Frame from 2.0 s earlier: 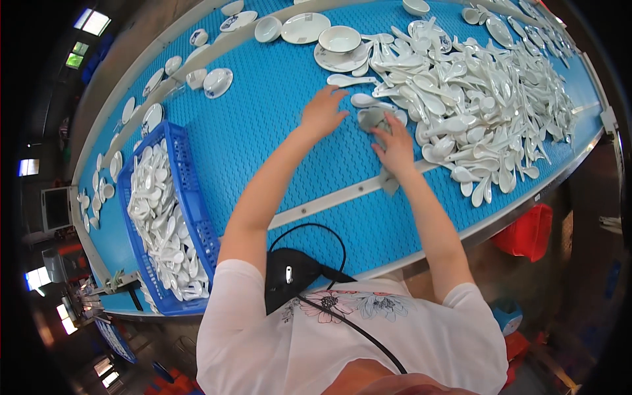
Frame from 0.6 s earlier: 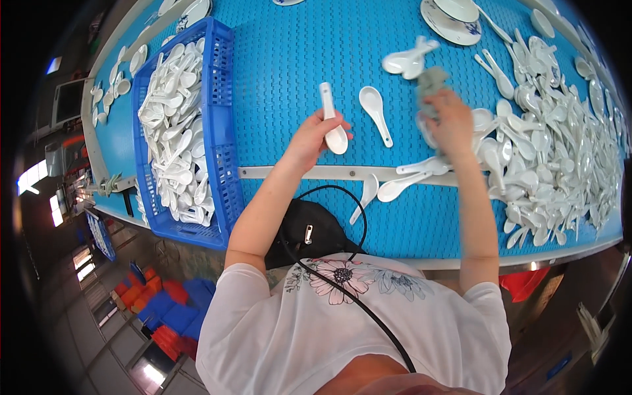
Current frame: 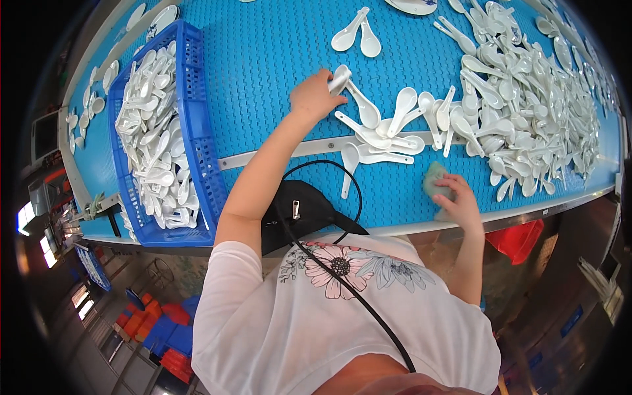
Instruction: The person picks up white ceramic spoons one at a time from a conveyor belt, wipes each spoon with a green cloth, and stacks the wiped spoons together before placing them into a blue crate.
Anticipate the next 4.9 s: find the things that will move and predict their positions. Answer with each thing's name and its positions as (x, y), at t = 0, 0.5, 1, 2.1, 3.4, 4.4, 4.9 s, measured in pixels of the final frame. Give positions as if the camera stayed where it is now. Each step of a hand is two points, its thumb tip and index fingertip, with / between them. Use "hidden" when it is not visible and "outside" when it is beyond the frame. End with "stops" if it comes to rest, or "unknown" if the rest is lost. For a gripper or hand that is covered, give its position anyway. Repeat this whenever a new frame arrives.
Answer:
stack of white ceramic spoons: (339, 79) (292, 114) (277, 141) (305, 169) (228, 169) hidden hidden
white ceramic spoon: (348, 34) (348, 34) (355, 52) hidden hidden hidden hidden
white ceramic spoon: (368, 39) (368, 39) (364, 68) hidden hidden hidden hidden
white ceramic spoon: hidden hidden hidden hidden hidden (297, 169) (134, 225)
left hand: (344, 98)/(329, 79) (306, 115)/(298, 101) (275, 128)/(288, 118) (307, 159)/(313, 137) (219, 158)/(223, 139) (262, 172)/(271, 165) (132, 234)/(137, 227)
right hand: (437, 195)/(442, 185) (385, 43)/(405, 32) (349, 42)/(360, 29) (377, 144)/(379, 131) (390, 143)/(395, 132) (354, 162)/(351, 154) (381, 161)/(379, 154)

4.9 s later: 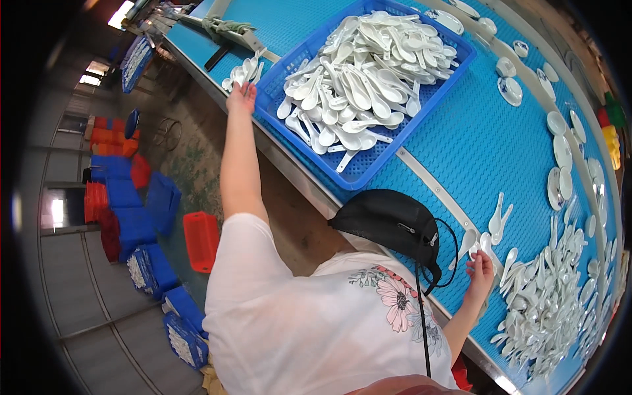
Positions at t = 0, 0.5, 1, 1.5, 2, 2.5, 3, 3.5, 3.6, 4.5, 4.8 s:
green cloth: (491, 298) (491, 298) (486, 305) (505, 291) (488, 249) (512, 255) (518, 272) (488, 272) (495, 281) (489, 275) (507, 278)
pair of white ceramic spoons: (498, 222) (498, 222) (495, 225) (405, 67) hidden hidden hidden hidden hidden hidden hidden
pair of white ceramic spoons: hidden hidden hidden hidden (462, 246) (468, 261) (453, 246) (426, 132) (388, 93) hidden hidden
white ceramic spoon: hidden hidden hidden hidden hidden hidden (496, 237) (496, 237) (496, 237) (490, 228) (497, 213)
left hand: (233, 82)/(240, 83) (447, 148)/(450, 137) (489, 209)/(500, 212) (405, 91)/(388, 69) (457, 243)/(486, 238) (452, 256)/(476, 258) (442, 238)/(454, 239) (434, 133)/(427, 110) (405, 90)/(392, 66) (479, 217)/(477, 211) (482, 206)/(477, 202)
right hand: (479, 256)/(479, 251) (489, 287)/(493, 285) (483, 311)/(486, 310) (508, 299)/(510, 292) (467, 255)/(475, 248) (494, 254)/(505, 252) (506, 277)/(517, 271) (482, 268)/(490, 264) (500, 278)/(503, 274) (477, 277)/(485, 279) (498, 277)/(507, 278)

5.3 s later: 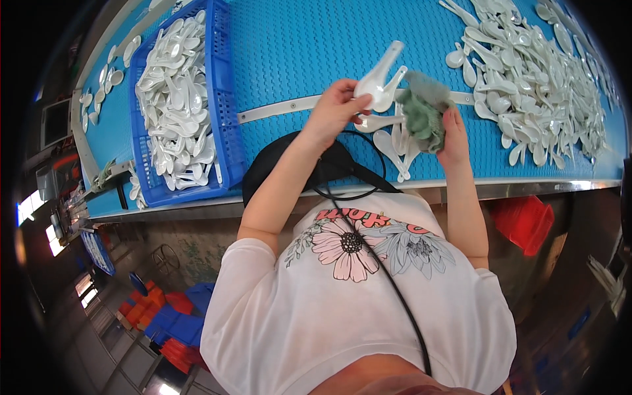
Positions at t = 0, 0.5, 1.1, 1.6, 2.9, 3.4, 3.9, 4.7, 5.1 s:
green cloth: (425, 111) (397, 128) (480, 143) stops
white ceramic spoon: (376, 79) (384, 106) hidden hidden hidden hidden hidden hidden hidden
stack of white ceramic spoons: hidden hidden (354, 102) (366, 77) (350, 89) (308, 108) (350, 102) (257, 107) (192, 143)
bunch of white ceramic spoons: (393, 138) (393, 138) (393, 138) (399, 130) (382, 143) (372, 99) (356, 117) hidden hidden
left hand: (370, 96)/(366, 89) (394, 113)/(403, 115) (356, 122)/(347, 95) (376, 95)/(364, 67) (368, 92)/(361, 80) (308, 91)/(315, 89) (336, 88)/(352, 90) (253, 100)/(265, 84) (195, 137)/(164, 151)
right hand: (435, 112)/(435, 98) (404, 146)/(404, 124) (434, 147)/(451, 133) (418, 124)/(416, 117) (382, 150)/(384, 127) (379, 108)/(384, 93) (347, 112)/(368, 77) (460, 56)/(468, 46) (504, 80)/(520, 80)

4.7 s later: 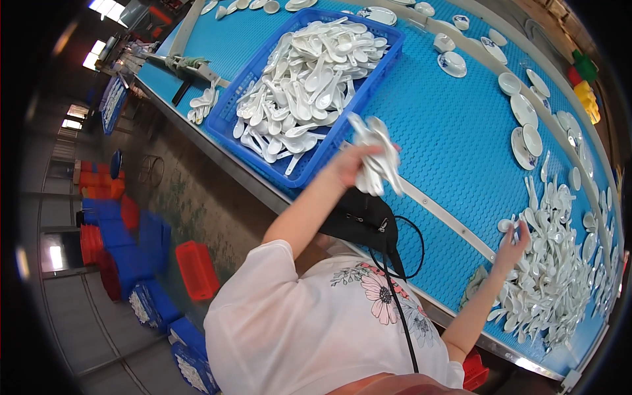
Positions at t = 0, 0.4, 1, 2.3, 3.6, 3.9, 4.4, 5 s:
green cloth: (475, 284) (475, 284) (475, 284) (456, 250) (476, 303) (459, 271) (478, 279) (455, 266)
stack of white ceramic spoons: (375, 156) (294, 125) hidden hidden hidden hidden hidden hidden
white ceramic spoon: hidden hidden (446, 199) (458, 206) (482, 271) (450, 257) (432, 179) hidden
stack of white ceramic spoons: hidden hidden (441, 216) (446, 233) (446, 233) (446, 233) (446, 233) (436, 214)
white ceramic spoon: hidden hidden (464, 242) (457, 253) stops
white ceramic spoon: hidden hidden (471, 246) hidden hidden hidden (472, 263) (472, 263)
left hand: (380, 150)/(393, 146) (301, 123)/(268, 106) (412, 222)/(422, 200) (451, 206)/(449, 204) (459, 273)/(466, 275) (446, 266)/(457, 246) (438, 195)/(441, 188) (418, 208)/(416, 199)
right hand: (512, 226)/(521, 222) (524, 258)/(535, 263) (441, 249)/(452, 238) (452, 257)/(458, 255) (485, 309)/(489, 287) (468, 267)/(460, 253) (469, 269)/(478, 260) (443, 250)/(448, 246)

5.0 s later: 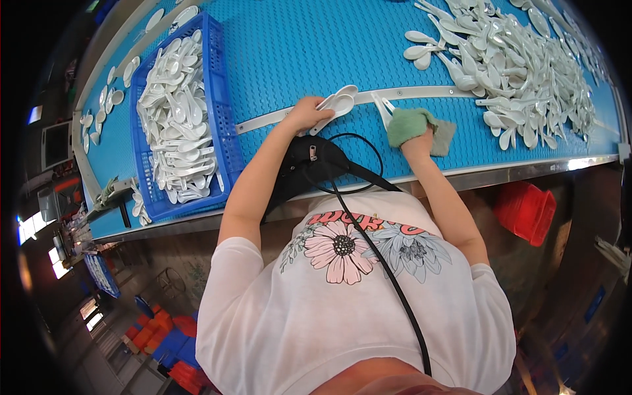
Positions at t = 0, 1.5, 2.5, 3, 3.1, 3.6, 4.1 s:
green cloth: (417, 128) (391, 110) stops
stack of white ceramic spoons: (336, 106) (353, 103) (165, 128) hidden hidden hidden hidden
white ceramic spoon: (382, 112) (382, 112) (382, 112) (349, 131) (351, 133) (332, 113) (200, 102)
white ceramic spoon: (390, 107) (390, 107) (390, 107) hidden hidden hidden (206, 151)
left hand: (336, 115)/(330, 110) (361, 125)/(358, 119) (170, 123)/(145, 127) outside unknown
right hand: (397, 125)/(398, 118) (472, 116)/(471, 113) (470, 146)/(472, 138) (383, 145)/(376, 136) (384, 144)/(377, 134) (373, 109)/(371, 105) (236, 89)/(241, 77)

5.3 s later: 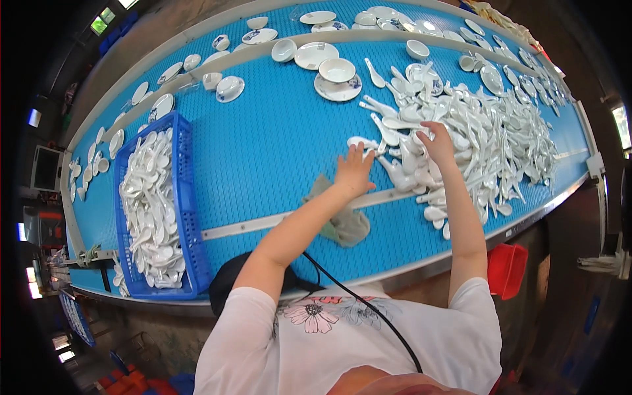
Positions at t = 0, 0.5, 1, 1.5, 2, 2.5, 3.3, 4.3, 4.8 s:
stack of white ceramic spoons: (362, 145) (336, 179) (295, 177) (292, 195) (292, 239) (284, 238) (301, 235) (305, 242) (302, 243)
white ceramic spoon: hidden hidden (309, 180) (309, 180) (309, 180) (305, 182) (300, 237) hidden hidden
white ceramic spoon: hidden hidden hidden hidden hidden hidden hidden (355, 194) (304, 243)
white ceramic spoon: hidden hidden hidden hidden hidden hidden hidden (327, 182) (321, 210)
left hand: (370, 186)/(368, 153) (336, 198)/(342, 179) (298, 189)/(300, 179) (276, 182)/(295, 177) (290, 223)/(297, 221) (277, 224)/(289, 222) (292, 227)/(305, 220) (299, 229)/(307, 225) (299, 229)/(309, 225)
right hand: (418, 133)/(423, 124) (373, 86)/(385, 72) (347, 159)/(352, 140) (357, 176)/(358, 173) (325, 217)/(325, 202) (305, 184)/(311, 175) (343, 197)/(345, 187) (367, 192)/(357, 193) (342, 214)/(335, 217)

